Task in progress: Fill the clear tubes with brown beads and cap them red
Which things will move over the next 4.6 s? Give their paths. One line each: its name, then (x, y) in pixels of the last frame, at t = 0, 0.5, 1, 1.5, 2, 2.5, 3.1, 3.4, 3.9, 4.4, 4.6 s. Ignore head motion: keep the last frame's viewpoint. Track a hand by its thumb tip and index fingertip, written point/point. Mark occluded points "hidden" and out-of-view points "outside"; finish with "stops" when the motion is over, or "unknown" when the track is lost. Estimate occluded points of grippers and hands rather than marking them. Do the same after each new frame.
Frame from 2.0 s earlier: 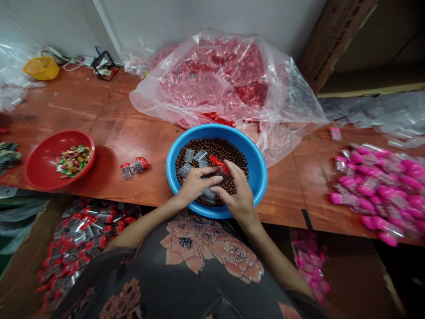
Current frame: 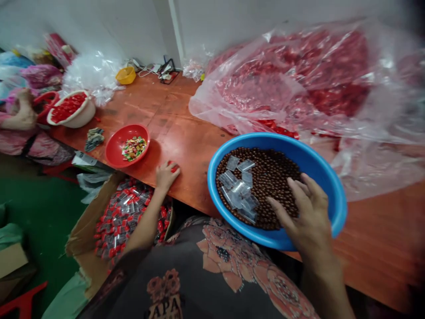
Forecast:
clear plastic tube: hidden hidden (257, 166) (267, 168) (289, 175) (307, 175) (299, 175) (294, 179) (289, 185) (286, 186) (284, 187)
red cap: hidden hidden hidden (398, 184) (392, 221) (360, 211) (326, 184) (320, 181) (306, 182) (304, 184) (295, 184)
left hand: (177, 169)/(176, 166) (172, 164)/(172, 159) (257, 167)/(257, 165) (268, 172)/(271, 168) (288, 182)/(289, 177) (300, 183)/(306, 172) (294, 186)/(301, 167) (297, 189)/(304, 171) (295, 195)/(303, 185) (285, 193)/(293, 184) (283, 195)/(289, 185)
right hand: (272, 201)/(294, 179) (345, 161)/(341, 156) (311, 159)/(310, 159) (403, 178)/(414, 178) (399, 215)/outside (380, 212)/(390, 215) (328, 191)/(336, 178) (328, 187)/(326, 175) (314, 191)/(312, 177) (302, 193)/(302, 173) (299, 194)/(301, 174)

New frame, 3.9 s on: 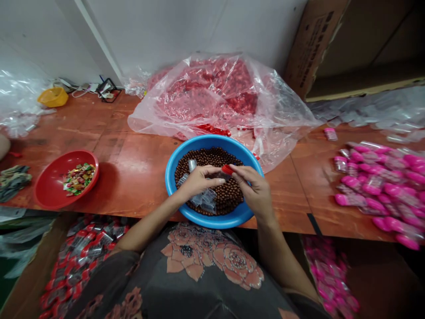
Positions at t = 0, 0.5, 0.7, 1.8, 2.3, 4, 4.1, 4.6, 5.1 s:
clear plastic tube: (222, 175) (221, 177) (220, 178) (220, 182) (215, 190) (214, 192) (209, 187) (173, 182) (145, 179)
red cap: (228, 170) (230, 171) (225, 173) (224, 174) (217, 181) (214, 182) (205, 181) (172, 176) (147, 173)
clear plastic tube: (193, 166) (193, 166) (193, 166) (193, 166) (193, 166) (193, 166) (193, 166) (193, 166) (202, 164)
left hand: (226, 182)/(230, 172) (220, 182)/(225, 173) (220, 184)/(223, 175) (223, 182)/(227, 178) (212, 170)/(225, 168) (209, 169)/(216, 164) (212, 172)/(216, 167) unknown
right hand: (235, 175)/(230, 165) (231, 178)/(227, 164) (229, 180)/(224, 165) (215, 193)/(225, 171) (214, 197)/(219, 176) (206, 198)/(210, 178) (205, 199)/(208, 176) (257, 155)/(257, 152) unknown

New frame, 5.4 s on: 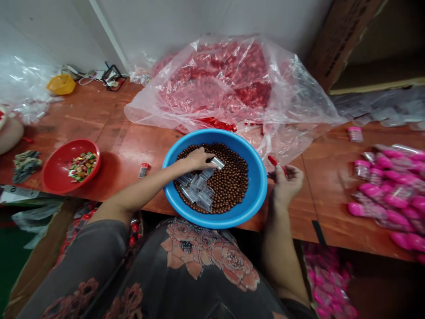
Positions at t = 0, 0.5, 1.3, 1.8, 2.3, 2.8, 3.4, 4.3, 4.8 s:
clear plastic tube: (217, 163) (229, 171) (223, 184) (218, 181) (240, 183) (231, 180) (244, 176) (202, 172) (197, 175)
red cap: (274, 162) (281, 178) (281, 191) (292, 201) (286, 200) (281, 199) (280, 196) (228, 163) (224, 160)
left hand: (217, 166)/(215, 156) (230, 172)/(233, 165) (221, 187)/(229, 174) (219, 183)/(219, 182) (236, 188)/(235, 183) (232, 184)/(231, 181) (239, 182)/(241, 174) (198, 162)/(213, 166) (197, 163)/(211, 170)
right hand: (278, 165)/(283, 165) (288, 182)/(288, 179) (285, 192)/(288, 185) (305, 199)/(303, 190) (299, 198)/(298, 188) (292, 196)/(291, 190) (286, 194)/(291, 185) (234, 161)/(234, 154) (230, 163)/(225, 156)

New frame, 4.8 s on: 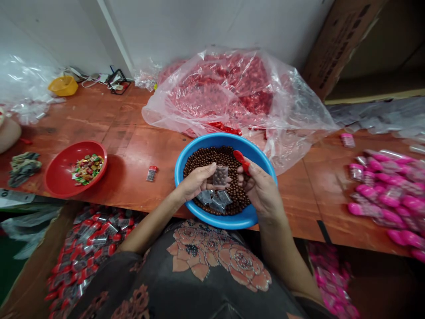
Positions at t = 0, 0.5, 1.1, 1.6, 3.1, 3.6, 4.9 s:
clear plastic tube: (220, 175) (225, 182) (227, 183) (229, 184) (232, 181) (229, 184) (222, 175)
red cap: (242, 161) (236, 166) (237, 167) (244, 167) (240, 165) (251, 166) hidden
left hand: (218, 164)/(229, 171) (226, 191)/(232, 179) (225, 188)/(234, 180) (225, 194)/(234, 180) (226, 192)/(231, 177) (226, 194)/(230, 178) (222, 181)/(220, 169)
right hand: (249, 165)/(241, 157) (243, 172)/(238, 163) (242, 174)/(238, 167) (248, 172)/(244, 166) (244, 174)/(244, 160) (242, 171)/(241, 161) unknown

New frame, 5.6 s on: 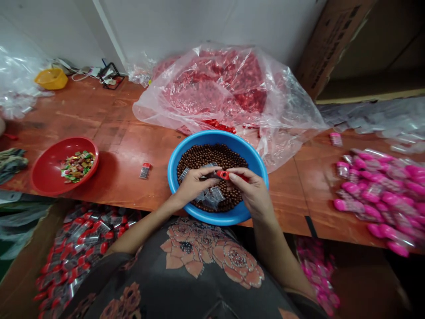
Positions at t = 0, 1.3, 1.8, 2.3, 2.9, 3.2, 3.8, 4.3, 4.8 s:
clear plastic tube: (215, 175) (212, 186) (213, 185) (213, 188) (147, 153) (146, 159) (139, 163) stops
red cap: (224, 175) (215, 177) (222, 174) (216, 178) (167, 163) (148, 157) (143, 158) stops
clear plastic tube: hidden hidden hidden hidden (209, 167) (209, 167) (213, 168) (221, 165) (220, 163)
red cap: hidden hidden hidden hidden hidden hidden (254, 138) (262, 140) (274, 145)
left hand: (220, 180)/(223, 168) (211, 167)/(223, 166) (210, 161)/(226, 171) (216, 166)/(223, 182) (151, 145)/(155, 144) (156, 155)/(155, 154) (210, 169)/(212, 166) (220, 167)/(223, 164) (217, 175)/(218, 173)
right hand: (231, 174)/(230, 169) (208, 194)/(211, 173) (222, 181)/(227, 162) (206, 194)/(215, 169) (265, 147)/(272, 132) (239, 137)/(236, 131) (252, 141)/(251, 136) (228, 164)/(226, 162) (272, 151)/(272, 140)

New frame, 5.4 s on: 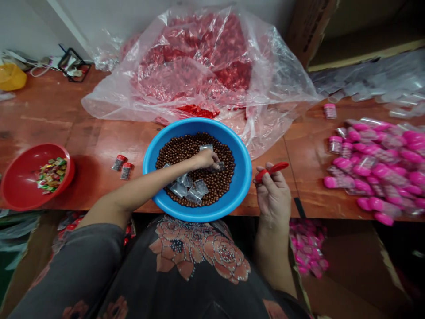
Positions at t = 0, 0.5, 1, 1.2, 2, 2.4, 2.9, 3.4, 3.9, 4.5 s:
clear plastic tube: (218, 166) (220, 165) (193, 165) (189, 167) (187, 171) (187, 174) (190, 175) (185, 184) (183, 188) (179, 193)
red cap: (271, 171) (274, 176) (240, 159) (218, 164) (201, 163) (196, 169) (193, 166) (191, 175) (185, 177) (179, 182)
left hand: (219, 170)/(220, 166) (216, 171)/(218, 163) (194, 175)/(197, 159) (188, 174)/(192, 159) (185, 178)/(192, 166) (186, 178)/(192, 166) (191, 178)/(194, 167) (180, 163)/(194, 161) (178, 160)/(198, 163) (176, 165)/(190, 160)
right hand: (263, 173)/(267, 165) (261, 173)/(264, 167) (228, 162)/(234, 156) (215, 161)/(220, 156) (202, 166)/(199, 158) (200, 169)/(193, 163) (187, 185)/(189, 158) (184, 190)/(190, 168) (178, 199)/(178, 168) (172, 202)/(171, 177)

